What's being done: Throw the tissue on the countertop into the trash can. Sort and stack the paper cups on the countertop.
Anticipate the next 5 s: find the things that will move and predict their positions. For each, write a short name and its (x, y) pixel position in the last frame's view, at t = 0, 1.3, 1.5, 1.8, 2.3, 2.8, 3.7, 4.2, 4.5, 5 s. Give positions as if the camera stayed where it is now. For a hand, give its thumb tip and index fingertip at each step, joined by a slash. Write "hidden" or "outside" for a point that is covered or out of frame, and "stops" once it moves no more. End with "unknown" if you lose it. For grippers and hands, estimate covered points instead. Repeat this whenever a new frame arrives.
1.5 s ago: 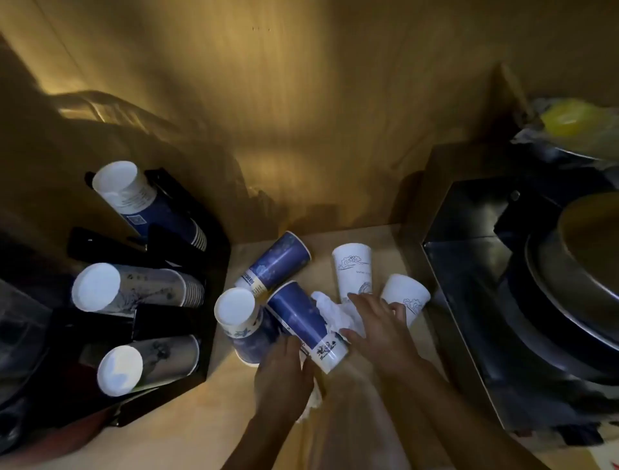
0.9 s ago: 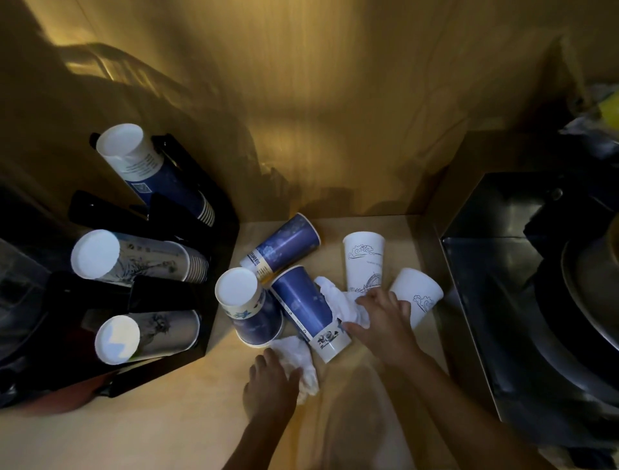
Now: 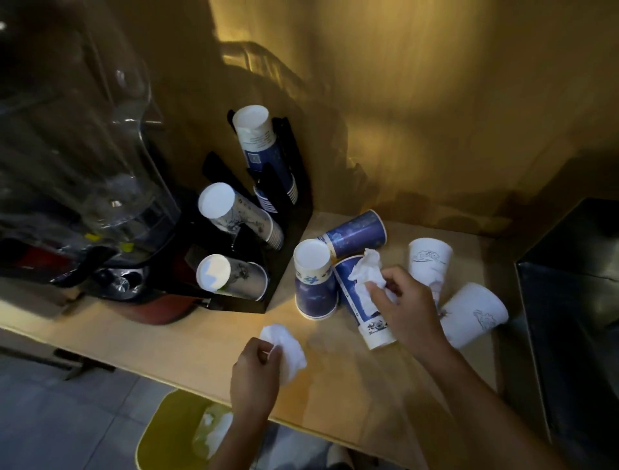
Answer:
crumpled white tissue: (285, 351) (153, 455) (184, 451) (201, 447) (201, 447) (201, 447) hidden hidden hidden hidden
crumpled white tissue: (368, 278) (197, 424) (220, 426) (223, 429) (223, 429) (223, 429) hidden hidden hidden hidden
left hand: (276, 345)/(275, 355) (117, 466)/(121, 466) (156, 459)/(159, 460) (182, 460)/(179, 457) (89, 445)/(85, 437) (17, 422)/(20, 397) (302, 282)/(300, 258) (378, 278)/(373, 258) (368, 303)/(386, 275) (366, 347)/(386, 320)
right hand: (367, 282)/(375, 286) (170, 441)/(166, 442) (194, 438)/(196, 435) (206, 447)/(205, 425) (90, 444)/(95, 414) (12, 425)/(24, 373) (349, 277)/(359, 247) (406, 255)/(415, 233) (406, 264)/(411, 241) (385, 242)/(382, 226)

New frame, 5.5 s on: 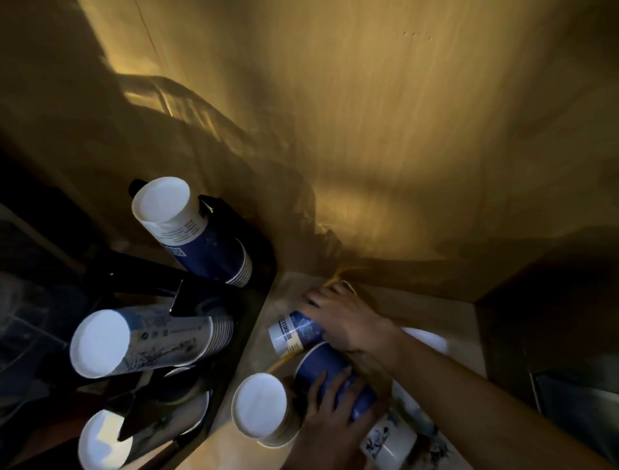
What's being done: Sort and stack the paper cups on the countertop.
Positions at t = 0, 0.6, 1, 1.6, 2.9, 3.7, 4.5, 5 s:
blue paper cup: (308, 323) (309, 305) (329, 308) (361, 315) (367, 313) (321, 296) (327, 300) (327, 300)
blue paper cup: (350, 399) (350, 389) (348, 381) (350, 386) (356, 359) hidden hidden hidden
white printed paper cup: (418, 373) (418, 373) (418, 373) (418, 373) (418, 373) (418, 373) (418, 373) (410, 361)
left hand: (374, 437)/(383, 415) (382, 426)/(355, 365) (376, 399)/(343, 356) (384, 402)/(339, 354) (369, 358)/(346, 302) (318, 305)/(312, 272) (402, 389)/(425, 353) (379, 440)/(415, 427)
right hand: (324, 327)/(291, 297) (319, 329)/(303, 268) unknown

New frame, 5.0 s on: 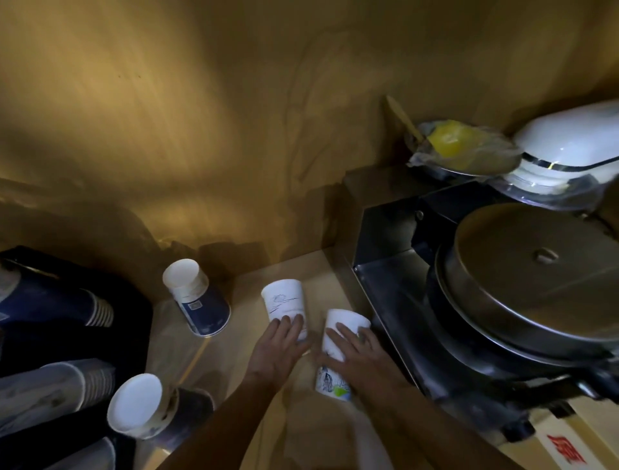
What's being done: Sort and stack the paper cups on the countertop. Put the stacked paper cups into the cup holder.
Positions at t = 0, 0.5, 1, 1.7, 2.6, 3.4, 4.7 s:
stack of blue paper cups: (162, 413) (162, 413) (162, 413) (162, 413) (162, 413) (162, 413) (137, 420)
white printed paper cup: (285, 308) (268, 333) (271, 349) (271, 372) hidden hidden hidden
white printed paper cup: (341, 353) (340, 354) (331, 312) (257, 329) (258, 285) (246, 299) (211, 350)
left hand: (286, 378)/(307, 351) (293, 356)/(277, 320) (290, 353)/(260, 327) (279, 354)/(248, 325) (266, 301)/(261, 267) (196, 300)/(199, 281) (102, 395)/(158, 386)
right hand: (354, 409)/(327, 366) (357, 415)/(330, 362) (318, 325)/(340, 286) (255, 341)/(270, 294) (263, 305)/(265, 271) (252, 299)/(250, 268) (160, 424)/(103, 416)

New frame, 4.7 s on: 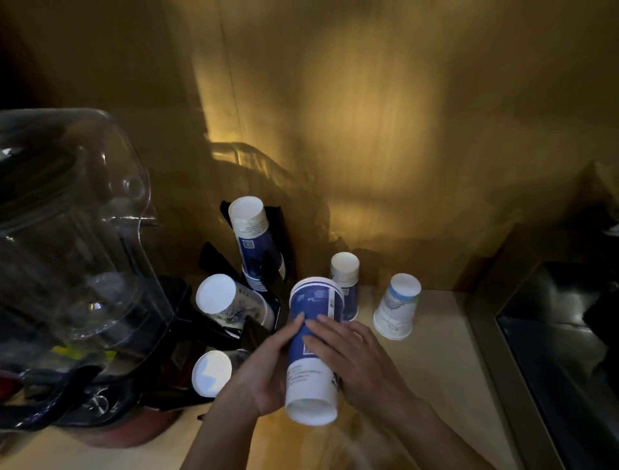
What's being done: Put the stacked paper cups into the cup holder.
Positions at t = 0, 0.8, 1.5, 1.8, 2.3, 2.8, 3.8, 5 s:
stack of blue paper cups: (313, 349) (352, 313) (369, 357) (356, 372) (333, 360) (334, 332) (334, 369) (349, 372)
white printed paper cup: hidden (365, 278) (381, 285) (381, 282) (384, 250) (361, 290) (432, 262) (396, 306)
left hand: (309, 318)/(334, 332) (389, 349)/(350, 285) (419, 333)/(380, 280) (398, 340)/(366, 294) (378, 339)/(334, 284) (379, 356)/(340, 291) (374, 361)/(336, 309) (388, 332)/(350, 303)
right hand: (326, 360)/(305, 332) (375, 297)/(374, 311) (398, 289)/(396, 314) (394, 256)/(403, 283) (426, 204)/(432, 228) (388, 302)/(347, 269) (410, 282)/(439, 254) (366, 305)/(369, 319)

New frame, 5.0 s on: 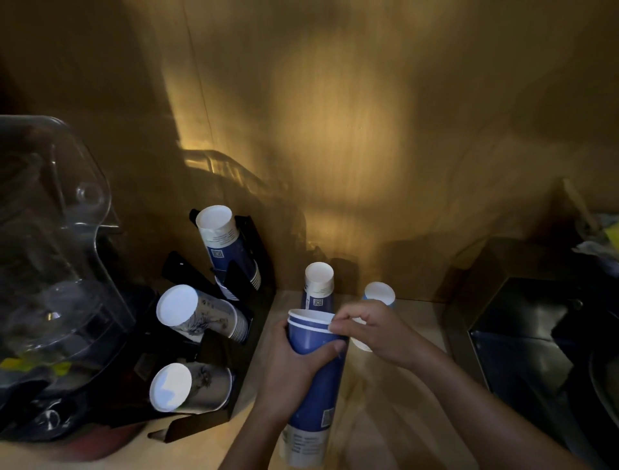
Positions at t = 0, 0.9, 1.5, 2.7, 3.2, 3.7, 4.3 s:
stack of blue paper cups: (312, 388) (302, 397) (315, 406) (239, 168) (204, 162) (198, 185) (205, 231)
left hand: (345, 350)/(312, 317) (339, 360)/(295, 305) (306, 337)/(327, 349) (241, 211)/(216, 182) (213, 203)/(191, 173) (211, 219)/(190, 191) (218, 252)/(198, 208)
right hand: (327, 320)/(328, 335) (312, 328)/(325, 347) (350, 384)/(304, 340) (228, 225)/(241, 186) (192, 209)/(216, 177) (198, 230)/(218, 195) (210, 251)/(222, 197)

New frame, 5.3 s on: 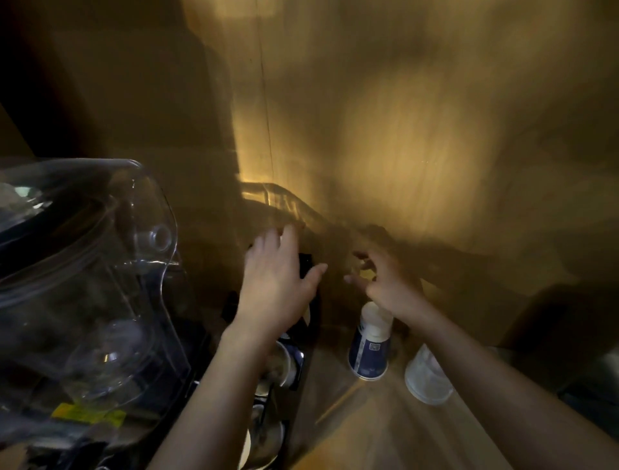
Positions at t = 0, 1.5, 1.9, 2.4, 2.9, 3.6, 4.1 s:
blue paper cup: (371, 342) (373, 308) (356, 226) (268, 192) (265, 227) (276, 270) (277, 272)
left hand: (324, 260)/(299, 221) (390, 341)/(364, 296) (366, 264)/(337, 213) (284, 228)/(248, 177) (285, 255)/(256, 217) (281, 277)/(273, 247) (287, 281)/(273, 241)
right hand: (342, 275)/(348, 248) (359, 318)/(378, 288) (338, 247)/(364, 199) (247, 213)/(273, 163) (243, 243)/(269, 179) (268, 269)/(264, 250) (284, 256)/(279, 234)

